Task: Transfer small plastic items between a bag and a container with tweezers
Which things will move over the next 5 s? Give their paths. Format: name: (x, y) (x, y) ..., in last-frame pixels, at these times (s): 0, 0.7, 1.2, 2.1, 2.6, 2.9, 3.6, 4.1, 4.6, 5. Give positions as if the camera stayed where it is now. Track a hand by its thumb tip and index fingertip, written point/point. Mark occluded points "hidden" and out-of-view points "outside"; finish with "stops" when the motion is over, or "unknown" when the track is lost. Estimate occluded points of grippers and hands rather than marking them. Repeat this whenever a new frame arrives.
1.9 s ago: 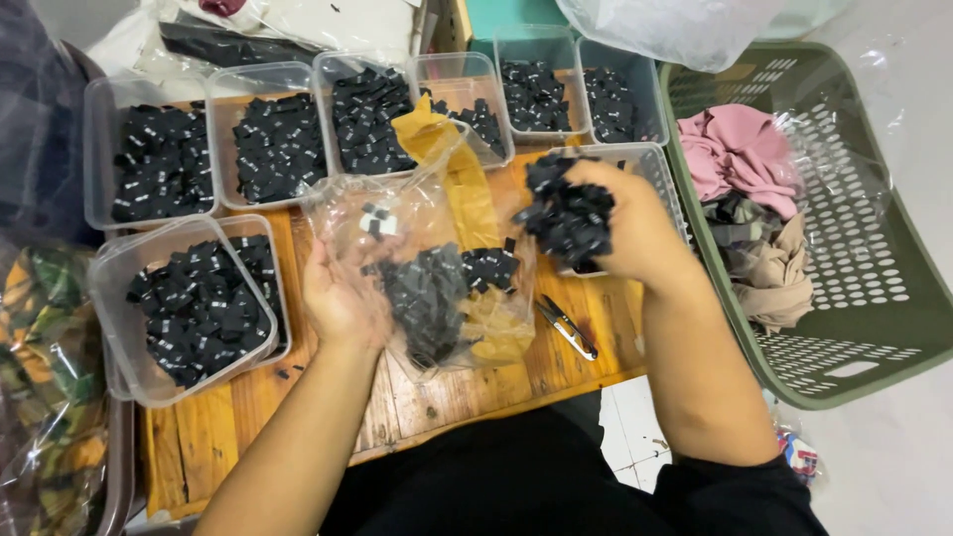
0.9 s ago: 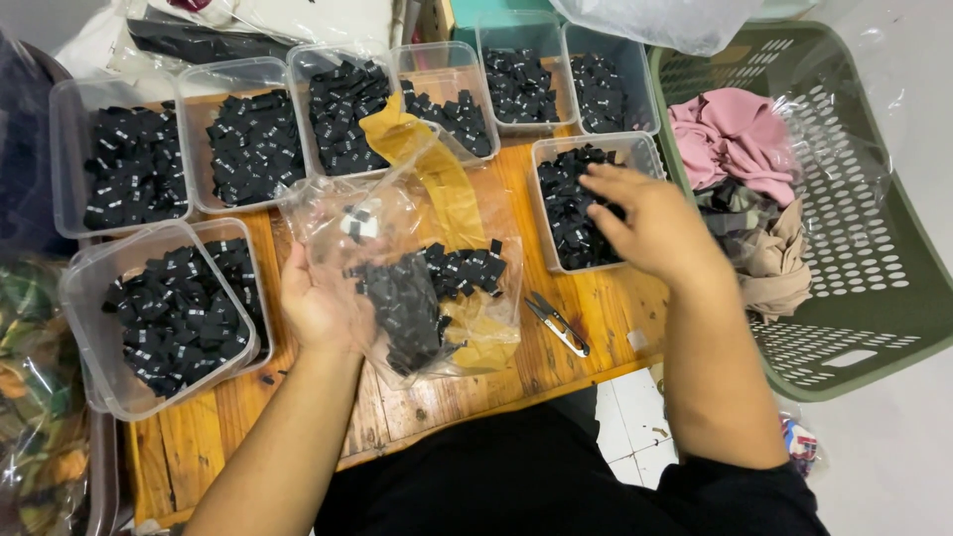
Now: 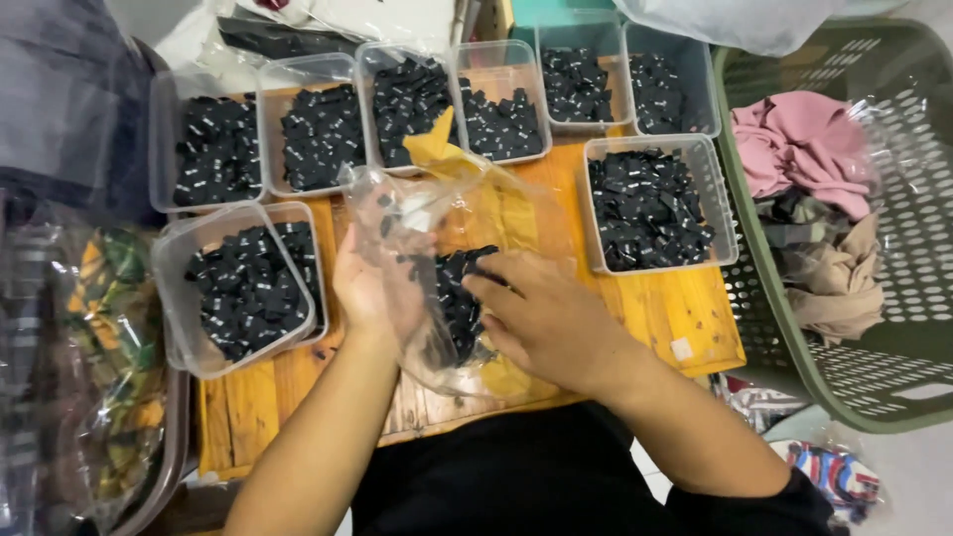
clear plastic bag with yellow tape: (454, 261) (452, 282) (462, 263) (498, 195) (521, 142) (499, 161) (561, 211) (553, 232) (551, 223) (545, 224)
handful of small black tags: (459, 298) (490, 273) (472, 282) (472, 264) (464, 199) (456, 238) (483, 282) (478, 310) stops
left hand: (349, 222)/(382, 205) (344, 231)/(366, 213) (372, 230)/(393, 198) (398, 228)/(404, 196) (506, 311)/(423, 202) (513, 301)/(454, 202) (501, 379)/(484, 219) (447, 271)/(493, 225) (449, 277)/(492, 220) (445, 281)/(492, 220)
right hand: (487, 316)/(465, 282) (557, 290)/(560, 265) (547, 282)/(558, 253) (510, 320)/(487, 311) (517, 266)/(467, 258) (534, 285)/(463, 273) (496, 287)/(474, 209) (513, 282)/(492, 227) (487, 317)/(473, 259) (480, 305)/(468, 259)

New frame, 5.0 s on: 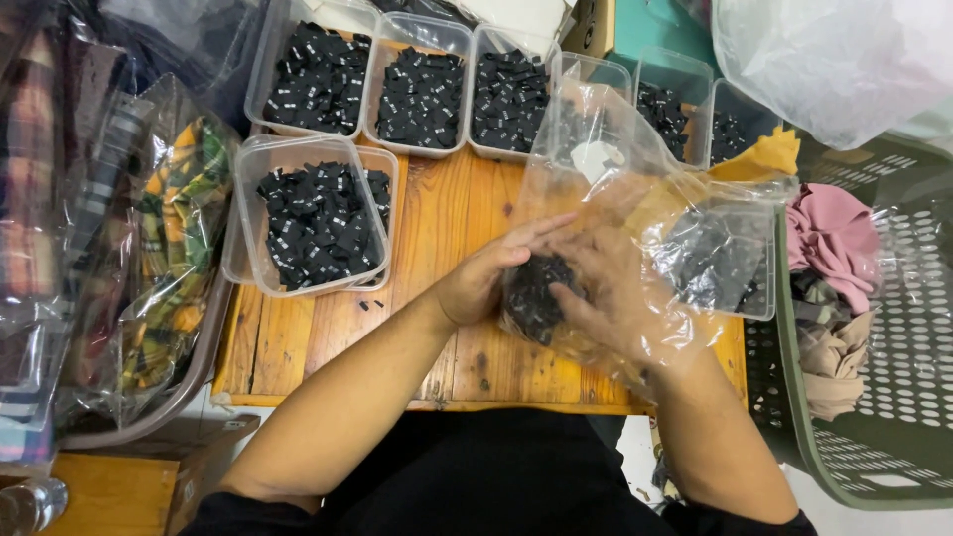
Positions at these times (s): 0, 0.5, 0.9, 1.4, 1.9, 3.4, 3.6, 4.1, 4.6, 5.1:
clear plastic bag with yellow tape: (633, 231) (636, 233) (633, 248) (614, 248) (607, 246) (614, 236) (606, 236) (635, 250) (656, 250) (650, 252)
handful of small black tags: (538, 295) (540, 297) (529, 307) (512, 320) (499, 317) (526, 305) (537, 313) (536, 314) (566, 308) (547, 297)
left hand: (528, 258)/(581, 214) (529, 259)/(581, 216) (535, 241)/(587, 224) (525, 217)/(573, 220) (521, 212)/(566, 197) (513, 207)/(541, 225) (515, 215)/(541, 230) (570, 279)/(568, 223) (559, 274)/(555, 227) (545, 251)/(544, 250)
right hand: (538, 293)/(538, 246) (517, 325)/(516, 245) (517, 359)/(512, 267) (496, 360)/(493, 301) (507, 357)/(486, 315) (503, 319)/(481, 272) (542, 331)/(499, 290) (556, 308)/(522, 277) (586, 324)/(556, 286) (569, 319)/(538, 282)

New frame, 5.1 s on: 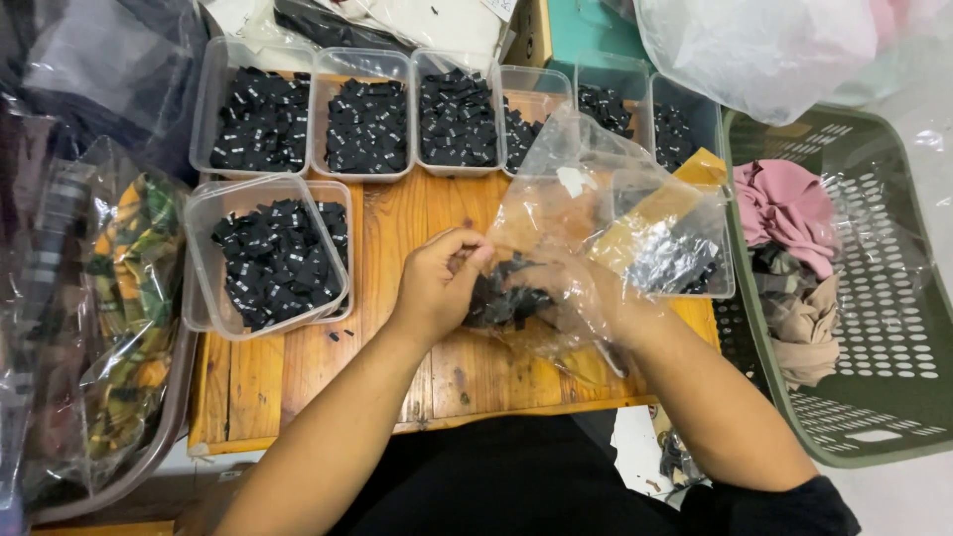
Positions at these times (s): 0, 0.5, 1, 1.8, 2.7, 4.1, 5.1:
clear plastic bag with yellow tape: (596, 238) (551, 216) (541, 205) (538, 200) (555, 200) (556, 209) (562, 197)
handful of small black tags: (509, 295) (602, 248) (671, 217) hidden hidden hidden hidden
left hand: (495, 250)/(495, 250) (460, 225)/(471, 232) (445, 225)/(452, 230) (425, 225)/(433, 228) (450, 220)/(459, 225) (457, 270)/(483, 197) (467, 246)/(496, 205)
right hand: (533, 313)/(498, 281) (603, 258)/(577, 215) (670, 236)/(662, 201) (666, 231)/(663, 193) (669, 200)/(667, 193) (643, 232)/(647, 204) (547, 280)/(546, 268)

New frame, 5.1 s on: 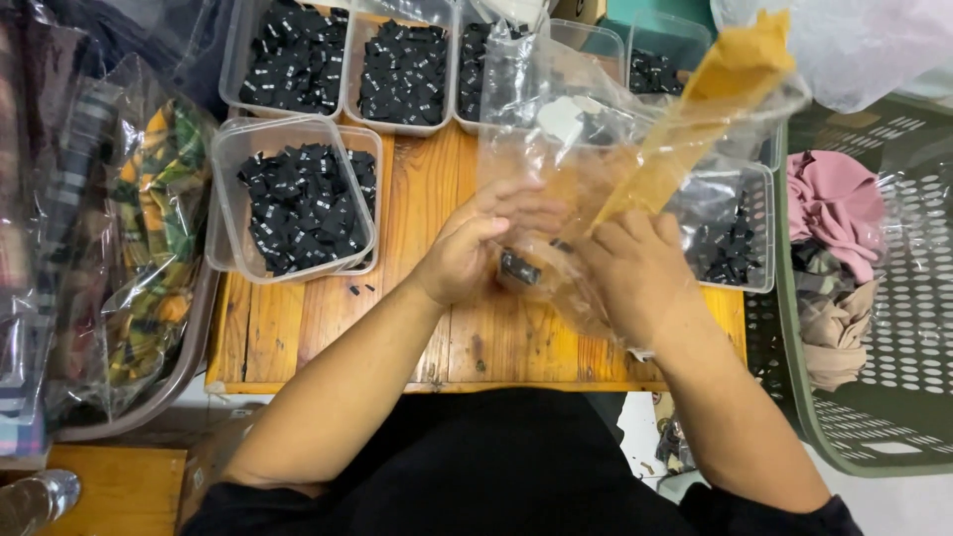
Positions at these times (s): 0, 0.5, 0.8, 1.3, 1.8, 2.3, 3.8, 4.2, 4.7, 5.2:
clear plastic bag with yellow tape: (610, 179) (625, 189) (625, 186) (627, 195) (627, 218) (632, 222) (660, 245) (651, 234) (647, 239) (644, 244)
left hand: (501, 222)/(538, 180) (511, 229)/(558, 188) (510, 225)/(558, 183) (511, 220)/(556, 180) (533, 212)/(565, 192) (524, 203)/(552, 203) (505, 263)/(515, 249) (494, 246)/(501, 238) stops
right hand: (581, 266)/(582, 253) (585, 280)/(568, 248) (572, 257)/(561, 236) (558, 306)/(542, 281) (497, 312)/(476, 260) (500, 308)/(482, 284) (523, 303)/(515, 270) (498, 294)/(487, 267) (529, 302)/(514, 263) (522, 321)/(499, 280)

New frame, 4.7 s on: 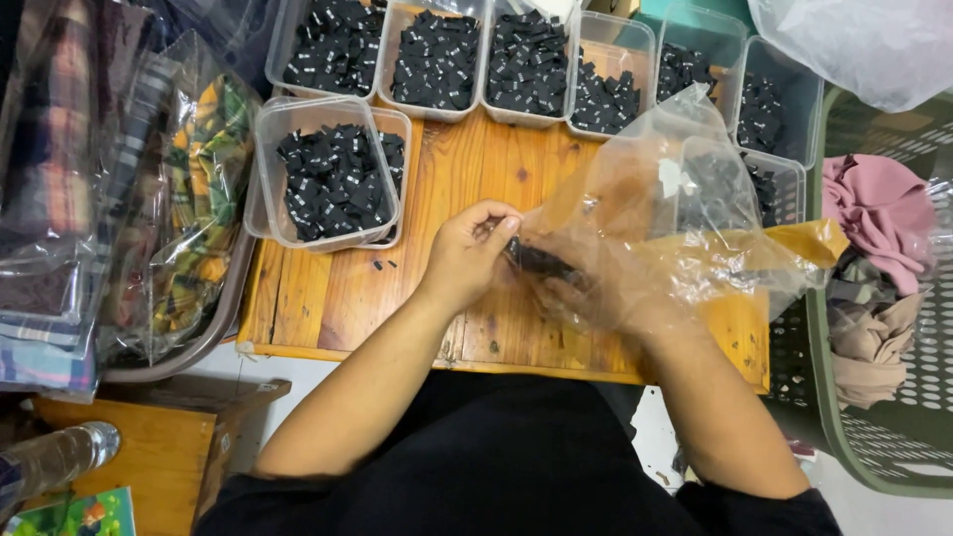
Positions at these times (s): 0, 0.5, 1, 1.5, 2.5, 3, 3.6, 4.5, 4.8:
clear plastic bag with yellow tape: (667, 223) (663, 229) (659, 232) (655, 229) (621, 199) (668, 177) (633, 264) (638, 238) (602, 262)
left hand: (517, 220)/(522, 213) (519, 220)/(525, 217) (516, 222)/(522, 218) (505, 214)/(513, 210) (488, 234)/(502, 232) (621, 283)/(616, 202) (564, 241)/(601, 229) (585, 224)/(619, 186) (631, 364)/(638, 344)
right hand: (547, 283)/(535, 244) (540, 302)/(519, 261) (544, 303)/(516, 254) (557, 311)/(548, 271) (759, 226)/(773, 194) (757, 219)/(777, 195) (606, 257)/(614, 222) (552, 278)/(565, 214) (573, 273)/(552, 213)

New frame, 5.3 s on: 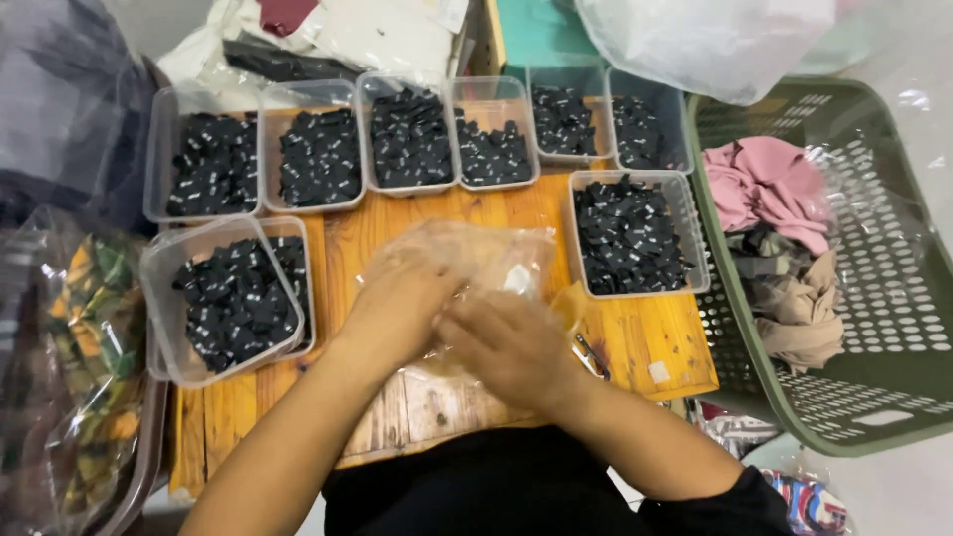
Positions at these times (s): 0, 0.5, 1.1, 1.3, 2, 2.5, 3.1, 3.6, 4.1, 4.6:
clear plastic bag with yellow tape: (476, 290) (463, 281) (448, 286) (443, 276) (450, 277) (443, 266) stops
small black and silver thread snips: (587, 353) (587, 353) (587, 353) (587, 353) (579, 347) (575, 344) (611, 358) (622, 291) (652, 279) (618, 279)
left hand: (441, 295)/(474, 272) (448, 310)/(443, 255) (439, 296)/(444, 256) (448, 296)/(452, 255) (470, 304)/(485, 272) (489, 310)/(500, 297) (510, 306)/(520, 286) (494, 325)/(505, 317) (491, 329)/(507, 320) (500, 324)/(504, 299)
right hand: (448, 347)/(434, 319) (456, 341)/(465, 248) (455, 315)/(451, 252) (461, 298)/(451, 245) (581, 377)/(547, 343) (576, 357)/(576, 327) (621, 363)/(600, 351) (603, 293)/(607, 286) (626, 268)/(629, 270) (576, 275)/(580, 269)

